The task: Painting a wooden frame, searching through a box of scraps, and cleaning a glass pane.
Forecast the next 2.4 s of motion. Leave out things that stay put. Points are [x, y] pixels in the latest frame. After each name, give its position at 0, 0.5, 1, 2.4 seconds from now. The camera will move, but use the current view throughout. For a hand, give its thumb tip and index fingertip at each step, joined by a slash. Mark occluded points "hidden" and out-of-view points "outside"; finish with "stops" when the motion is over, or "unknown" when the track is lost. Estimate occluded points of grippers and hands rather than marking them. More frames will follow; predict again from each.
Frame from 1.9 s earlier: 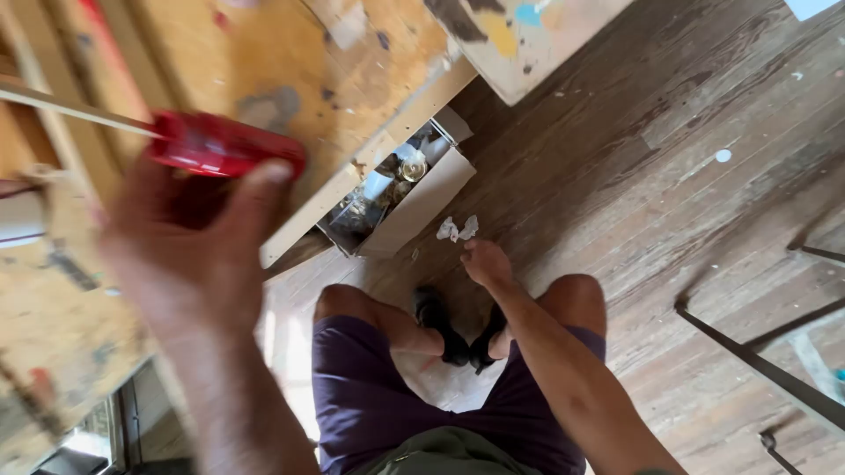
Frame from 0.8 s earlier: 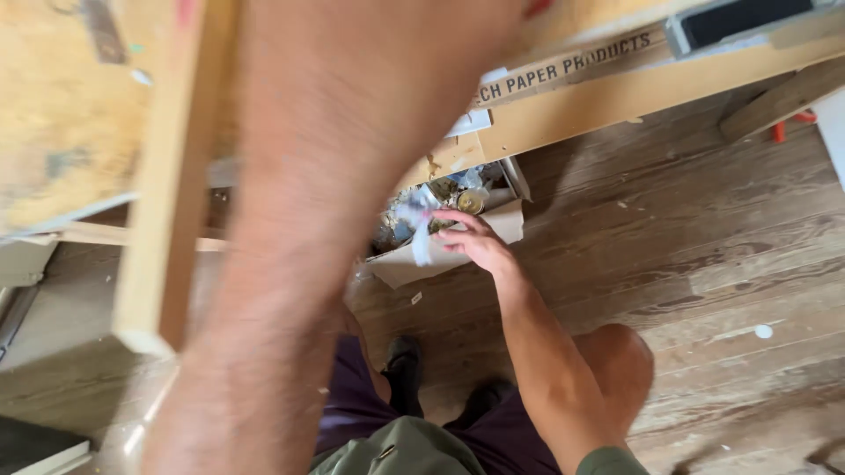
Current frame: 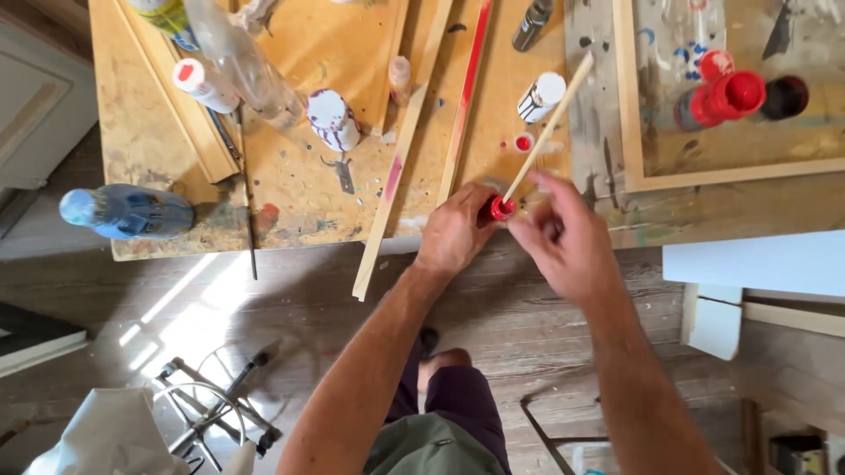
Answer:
small red paint bottle: [495, 210] [499, 214] [543, 210] outside
long wooden stirring stick: [547, 129] [604, 225] [651, 235] outside
left hand: [503, 228]/[499, 194] [505, 231]/[501, 197] [551, 226]/[546, 193] outside
right hand: [508, 224]/[525, 179] [534, 206]/[530, 206] [583, 216]/[577, 205] outside

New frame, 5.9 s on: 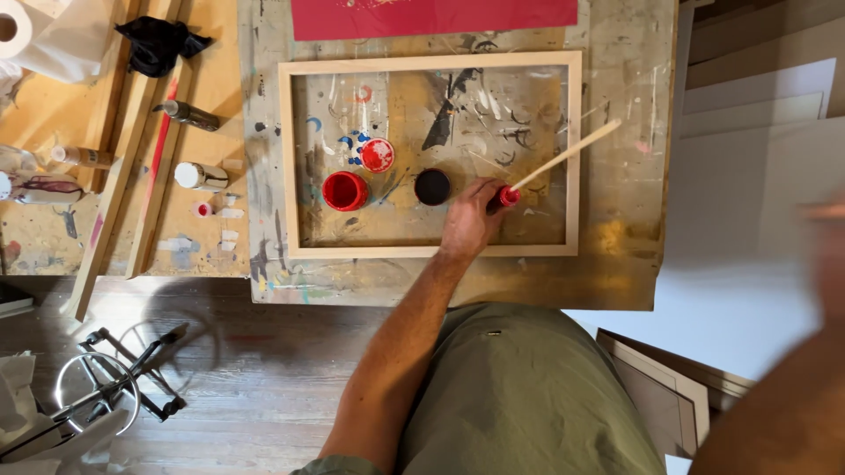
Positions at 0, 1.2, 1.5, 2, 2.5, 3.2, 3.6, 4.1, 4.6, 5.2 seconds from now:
long wooden stirring stick: [564, 157] [567, 183] [559, 183] [590, 180] [555, 184] [571, 181] [564, 189] [561, 187] [571, 199] [579, 185]

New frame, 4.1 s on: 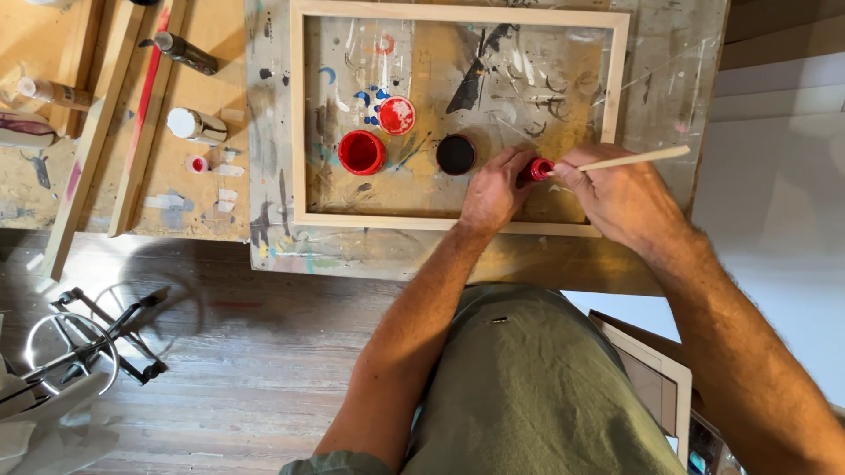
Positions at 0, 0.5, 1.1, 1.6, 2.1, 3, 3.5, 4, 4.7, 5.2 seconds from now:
long wooden stirring stick: [617, 161] [626, 174] [636, 159] [613, 161] [623, 152] [593, 158] [611, 159] [591, 165] [606, 166] [609, 167]

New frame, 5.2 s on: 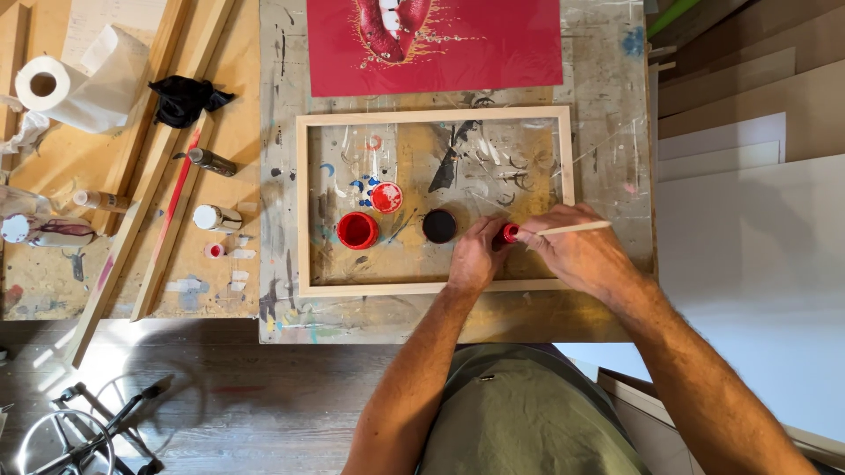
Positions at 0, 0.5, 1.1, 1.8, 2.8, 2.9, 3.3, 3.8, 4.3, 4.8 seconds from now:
small red paint bottle: [506, 235] [507, 234] [507, 235] [496, 152] [514, 133] [514, 134] [510, 216] [503, 230] stops
long wooden stirring stick: [562, 230] [601, 204] [658, 195] [668, 103] [661, 85] [661, 85] [644, 165] [549, 212] [568, 208] [553, 216]
left hand: [512, 247]/[508, 221] [512, 245]/[507, 221] [513, 243]/[506, 223] [507, 171]/[487, 145] [524, 155]/[503, 125] [524, 155]/[503, 126] [519, 223]/[509, 205] [507, 241]/[502, 218] stops
right hand: [530, 232]/[539, 243] [548, 223]/[545, 235] [606, 196]/[591, 210] [654, 88]/[631, 108] [701, 52]/[670, 78] [701, 53]/[671, 78] [564, 192]/[558, 200] [523, 228]/[525, 230] stops

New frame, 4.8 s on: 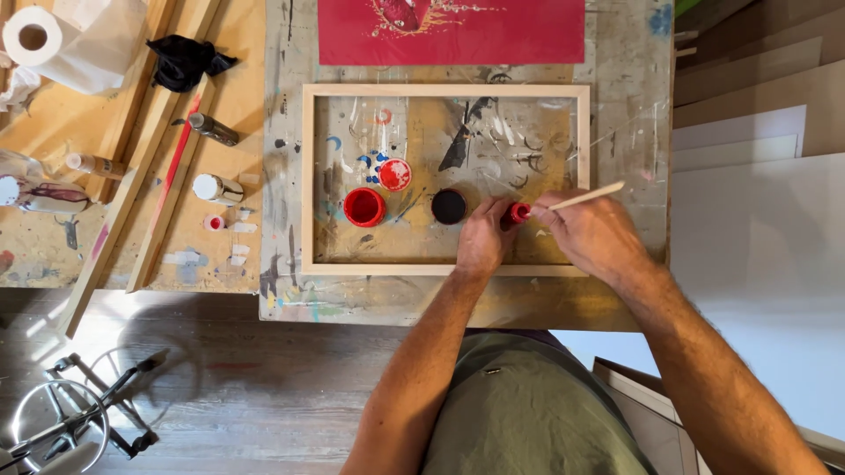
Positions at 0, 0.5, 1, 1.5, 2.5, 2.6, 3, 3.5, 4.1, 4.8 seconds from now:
long wooden stirring stick: [574, 199] [572, 226] [573, 235] [574, 237] [595, 221] [585, 219] [576, 207] [575, 213] [584, 214] [568, 211]
right hand: [544, 212]/[541, 215] [538, 240]/[545, 198] [508, 243]/[514, 200] [523, 248]/[533, 194] [538, 214]/[532, 208] [537, 218]/[534, 209] [528, 212]/[517, 198] [530, 206]/[515, 179] [530, 207]/[517, 178] [526, 205]/[510, 179]

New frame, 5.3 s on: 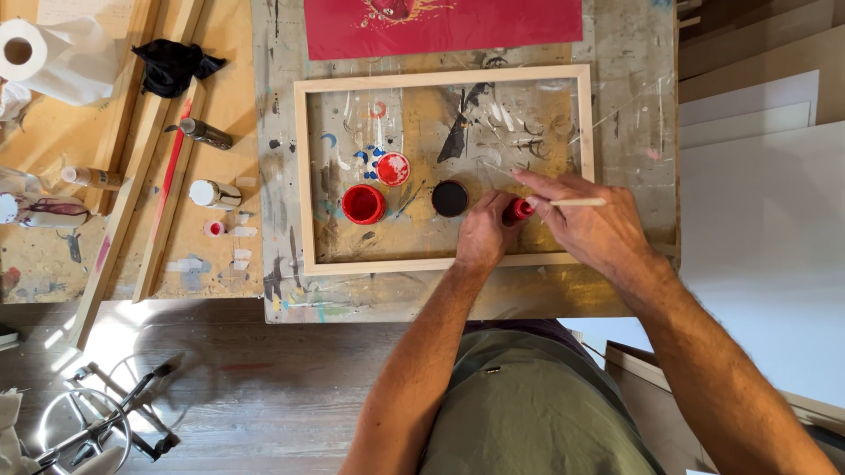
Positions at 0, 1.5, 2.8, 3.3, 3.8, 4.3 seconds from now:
long wooden stirring stick: [569, 202] [579, 201] [584, 203] [579, 201] [579, 210] [589, 200]

